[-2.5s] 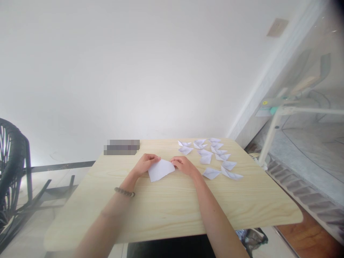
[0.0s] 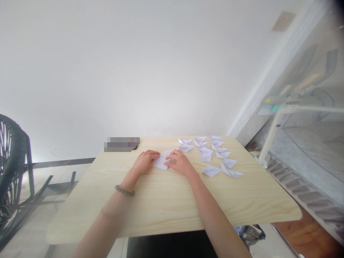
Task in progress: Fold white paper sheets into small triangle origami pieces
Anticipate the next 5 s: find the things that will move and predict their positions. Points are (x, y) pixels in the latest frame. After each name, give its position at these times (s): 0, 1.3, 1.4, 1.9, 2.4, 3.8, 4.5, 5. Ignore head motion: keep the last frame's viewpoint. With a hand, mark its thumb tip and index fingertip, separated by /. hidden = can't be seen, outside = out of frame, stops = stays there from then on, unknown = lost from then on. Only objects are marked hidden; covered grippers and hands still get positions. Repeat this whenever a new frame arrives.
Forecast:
white origami paper sheet: (162, 161) (166, 152) (166, 152) (166, 152) (166, 154) stops
left hand: (155, 159)/(162, 157) (162, 161)/(165, 156) (162, 161)/(165, 156) (163, 165)/(166, 158) (163, 167)/(166, 164) (166, 168)/(167, 166) stops
right hand: (166, 164)/(166, 160) (170, 158)/(170, 159) (169, 158)/(169, 159) (170, 156)/(171, 159) (170, 157)/(174, 159) (177, 159)/(176, 154) (177, 160)/(175, 156) (171, 161)/(174, 157)

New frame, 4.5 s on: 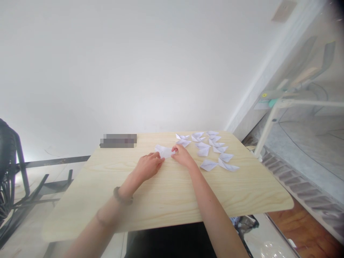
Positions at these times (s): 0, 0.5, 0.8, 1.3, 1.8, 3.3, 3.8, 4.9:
white origami paper sheet: (164, 151) (164, 152) (165, 153) (163, 155) (164, 156) (162, 156) (162, 157) (160, 157)
left hand: (163, 162)/(164, 162) (163, 163)/(166, 162) (162, 163)/(166, 162) (158, 156)/(157, 148) (159, 157)/(159, 149) (159, 157)/(161, 150) (158, 155)/(160, 152) (151, 162)/(157, 159)
right hand: (174, 155)/(172, 152) (168, 157)/(171, 153) (174, 155)/(172, 151) (170, 156)/(169, 148) (171, 158)/(169, 150) (166, 156)/(166, 150) (168, 155)/(166, 153) (169, 161)/(165, 160)

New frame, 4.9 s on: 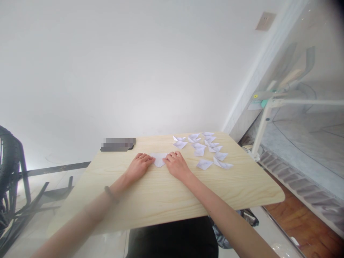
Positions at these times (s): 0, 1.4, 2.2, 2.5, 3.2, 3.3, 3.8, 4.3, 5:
left hand: (151, 164)/(156, 161) (154, 157)/(154, 150) (160, 156)/(156, 149) (160, 158)/(158, 151) (158, 158)/(158, 155) (158, 158)/(158, 156) (155, 160)/(159, 156) stops
right hand: (167, 162)/(164, 161) (166, 164)/(164, 159) (164, 158)/(168, 146) (164, 158)/(165, 152) (165, 158)/(164, 153) (165, 158)/(164, 153) (166, 158)/(166, 152) (165, 158)/(166, 153) (167, 163)/(163, 152)

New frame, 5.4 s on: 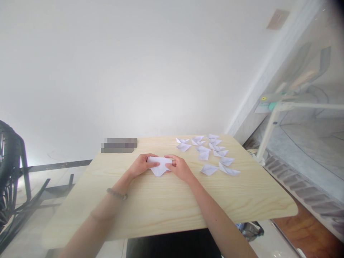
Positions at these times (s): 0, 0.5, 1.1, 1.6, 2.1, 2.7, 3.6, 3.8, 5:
left hand: (158, 164)/(160, 159) (153, 169)/(159, 161) (160, 164)/(160, 158) (153, 167)/(160, 156) (160, 166)/(161, 158) (159, 163)/(159, 160) (153, 166)/(158, 163) (154, 167)/(158, 163) (156, 162)/(157, 162)
right hand: (166, 165)/(164, 156) (168, 165)/(165, 157) (167, 165)/(167, 157) (168, 163)/(167, 156) (169, 166)/(165, 159) (168, 165)/(165, 164) (172, 166)/(169, 165) (171, 165)/(170, 166) (170, 161)/(169, 162)

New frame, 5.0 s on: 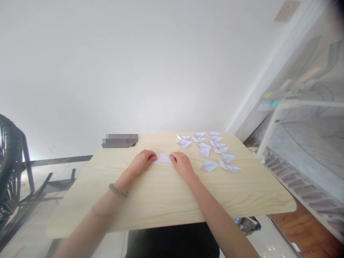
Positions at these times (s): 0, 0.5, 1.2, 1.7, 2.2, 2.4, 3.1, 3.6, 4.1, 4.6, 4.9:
left hand: (156, 158)/(157, 158) (156, 158)/(159, 158) (157, 158)/(159, 158) (160, 162)/(164, 159) (161, 159)/(164, 158) (161, 161)/(163, 158) (161, 159)/(163, 158) (158, 158)/(160, 157) (158, 160)/(161, 160) (154, 160)/(154, 161) (158, 161)/(159, 160)
right hand: (171, 157)/(170, 158) (170, 157)/(171, 153) (167, 160)/(170, 152) (174, 159)/(172, 154) (168, 162)/(167, 159) (168, 159)/(166, 161) (166, 158)/(164, 158) (167, 158)/(165, 159) (165, 159)/(164, 159) stops

